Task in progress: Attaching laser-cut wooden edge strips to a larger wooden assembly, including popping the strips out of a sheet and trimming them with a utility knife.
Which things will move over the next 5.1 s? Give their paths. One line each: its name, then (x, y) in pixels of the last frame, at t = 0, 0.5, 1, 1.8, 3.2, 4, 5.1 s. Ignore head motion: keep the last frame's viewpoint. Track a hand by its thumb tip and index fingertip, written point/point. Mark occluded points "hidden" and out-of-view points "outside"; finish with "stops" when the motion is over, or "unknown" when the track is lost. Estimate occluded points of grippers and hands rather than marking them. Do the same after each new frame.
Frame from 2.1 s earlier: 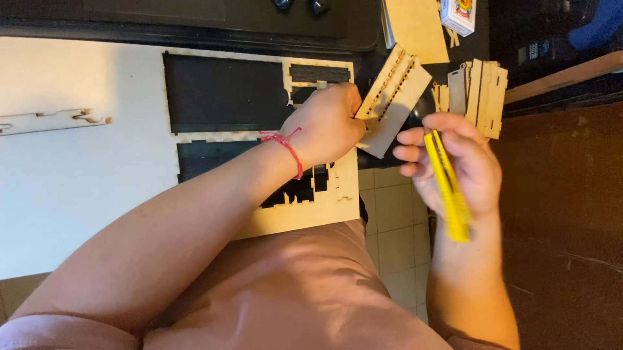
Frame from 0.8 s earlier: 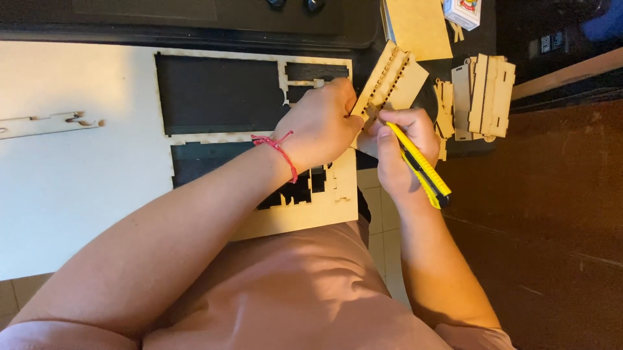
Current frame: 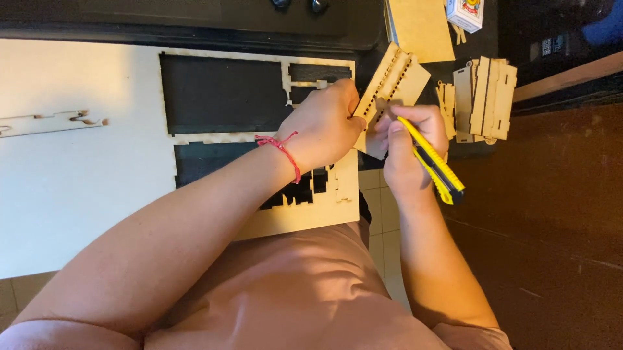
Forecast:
yellow utility knife: (427, 157) (426, 146) (428, 144) (428, 138) (426, 138) (425, 133) (431, 131)
right hand: (399, 120)/(393, 115) (400, 111)/(394, 100) (403, 105)/(398, 96) (402, 100)/(396, 92) (399, 99)/(394, 89) (400, 95)/(394, 84) (402, 94)/(396, 82)

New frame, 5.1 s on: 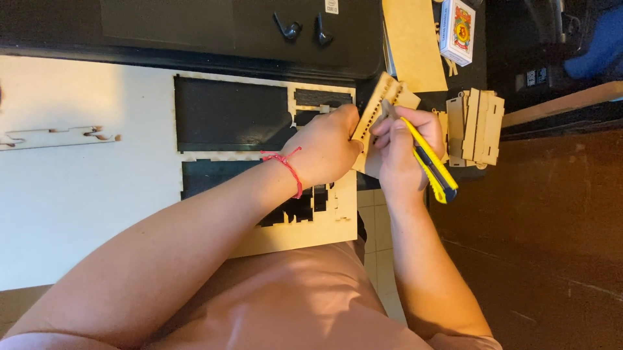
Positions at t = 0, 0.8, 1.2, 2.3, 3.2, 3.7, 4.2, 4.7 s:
yellow utility knife: (426, 157) (424, 150) (424, 149) (425, 146) (426, 144) (425, 140) (427, 136) (429, 134)
right hand: (400, 122)/(394, 110) (397, 116)/(388, 107) (401, 115)/(396, 103) (401, 112)/(395, 100) (407, 110)/(402, 97) (405, 106)/(399, 94) (405, 104)/(397, 93) (407, 100)/(400, 89)

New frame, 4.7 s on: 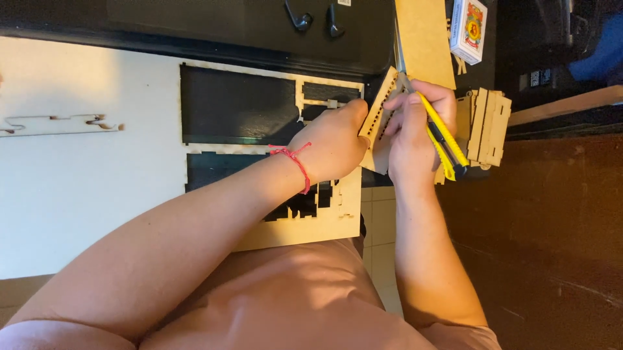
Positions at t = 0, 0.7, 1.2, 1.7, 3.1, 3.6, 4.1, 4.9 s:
engraved wooden scoreboard panel: (386, 114) (385, 115) (391, 122) (386, 167) outside outside (395, 45) (495, 210)
yellow utility knife: (440, 133) (442, 130) (512, 219) (368, 148) (362, 120) stops
small dark peg: hidden hidden hidden hidden outside outside (376, 254) outside
left hand: (362, 139)/(362, 129) (362, 139)/(364, 125) (379, 135)/(372, 83) (331, 195)/(357, 144) outside outside (383, 103)/(366, 87) (464, 253)/(480, 226)
right hand: (419, 98)/(412, 86) (419, 96)/(410, 83) (499, 178)/(464, 181) (372, 168)/(381, 157) outside outside (381, 260)/(373, 257) outside

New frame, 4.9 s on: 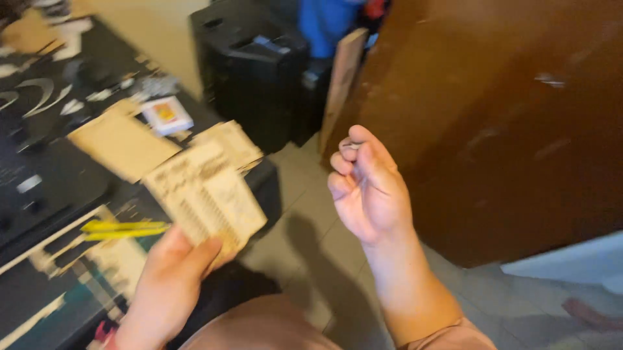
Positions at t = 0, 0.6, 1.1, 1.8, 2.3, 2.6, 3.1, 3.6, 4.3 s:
engraved wooden scoreboard panel: (206, 198) (239, 257) (263, 284) (242, 298) (241, 294) (237, 295) (228, 280) (225, 270) (228, 268)
small dark peg: (351, 147) (475, 143) (242, 270) (212, 281) (210, 279) (204, 285) (194, 271) (190, 262) (193, 260)
left hand: (219, 240)/(223, 212) (249, 303)/(247, 263) (265, 315)/(272, 296) (247, 321)/(256, 311) (245, 319)/(256, 304) (243, 319)/(252, 309) (223, 307)/(238, 280) (213, 306)/(235, 272) (216, 305)/(237, 277)
right hand: (362, 148)/(355, 132) (470, 148)/(485, 145) (249, 270)/(246, 268) (215, 277)/(217, 275) (216, 273)/(216, 273) (208, 284)/(209, 281) (262, 216)/(254, 188) (277, 267)/(242, 289) (281, 262)/(268, 282)

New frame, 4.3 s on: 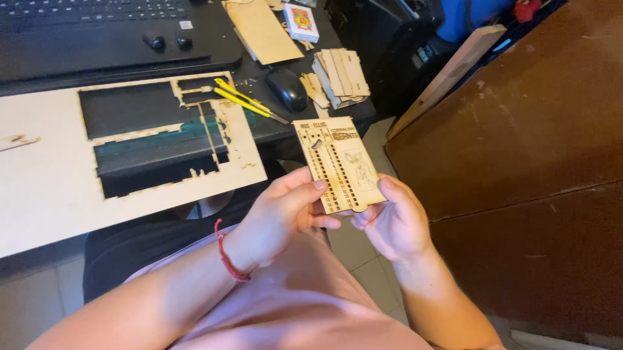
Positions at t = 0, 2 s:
left hand: (325, 185)/(344, 175) outside

